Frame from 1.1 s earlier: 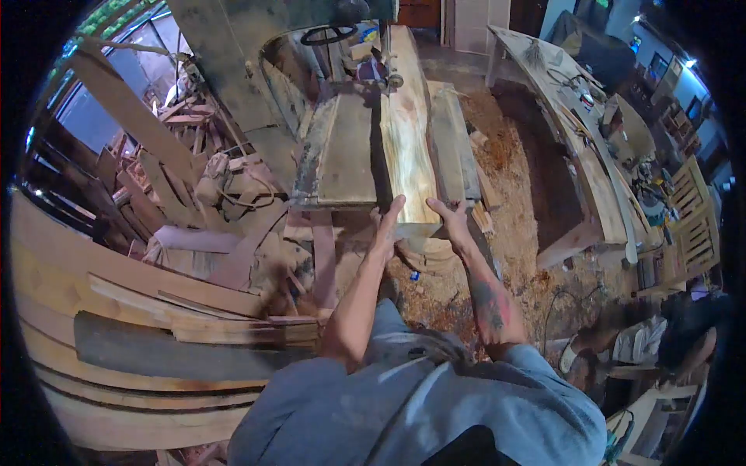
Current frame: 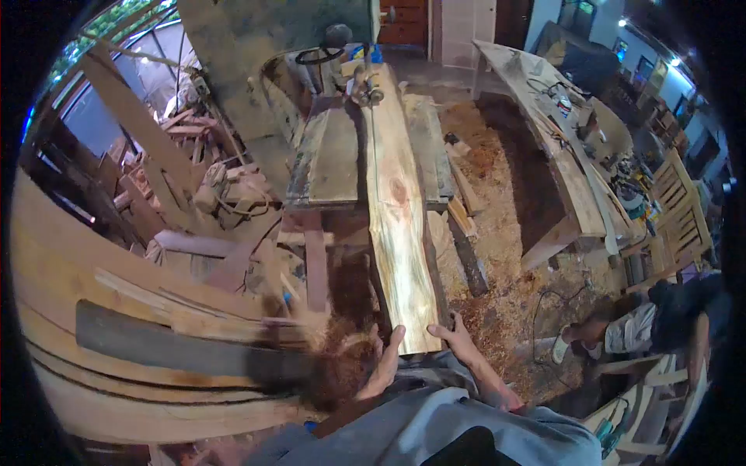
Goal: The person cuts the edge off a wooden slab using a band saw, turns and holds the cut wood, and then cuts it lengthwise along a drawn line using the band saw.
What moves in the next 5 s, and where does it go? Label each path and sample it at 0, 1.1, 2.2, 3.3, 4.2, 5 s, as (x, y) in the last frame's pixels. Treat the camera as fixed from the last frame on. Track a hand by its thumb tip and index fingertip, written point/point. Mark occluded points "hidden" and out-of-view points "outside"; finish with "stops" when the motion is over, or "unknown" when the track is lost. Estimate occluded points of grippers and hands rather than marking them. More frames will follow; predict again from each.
long live-edge wooden slab: (396, 192) (392, 273) (396, 225) (387, 218) (385, 258) (373, 155)
left hand: (401, 327)/(380, 322) (374, 455)/(382, 443) (359, 437)/(364, 431) (374, 346)/(358, 341) (321, 371)/(310, 356) (301, 187)/(295, 182)
right hand: (431, 327)/(446, 313) (441, 241)/(432, 209) (429, 186)/(424, 192) (417, 242)/(409, 251) (400, 268)/(386, 281) (383, 158)/(417, 163)

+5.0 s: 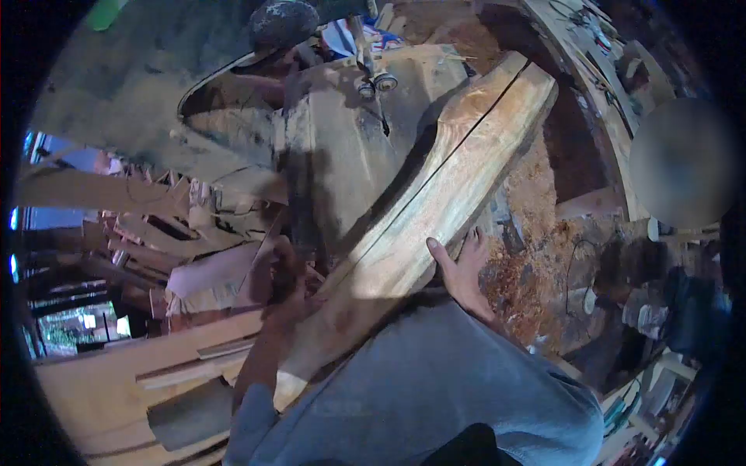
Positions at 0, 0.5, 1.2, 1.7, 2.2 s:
long live-edge wooden slab: (410, 224) (387, 198) (413, 188) (416, 200) (403, 230)
left hand: (328, 296)/(313, 271) (297, 272)/(273, 253) (324, 250)/(287, 275) (295, 245)/(293, 246) (297, 256)/(299, 242)
right hand: (431, 246)/(474, 230) (507, 206)/(535, 204) (557, 77)/(546, 85) (585, 113)/(568, 116) (620, 208)/(609, 207)

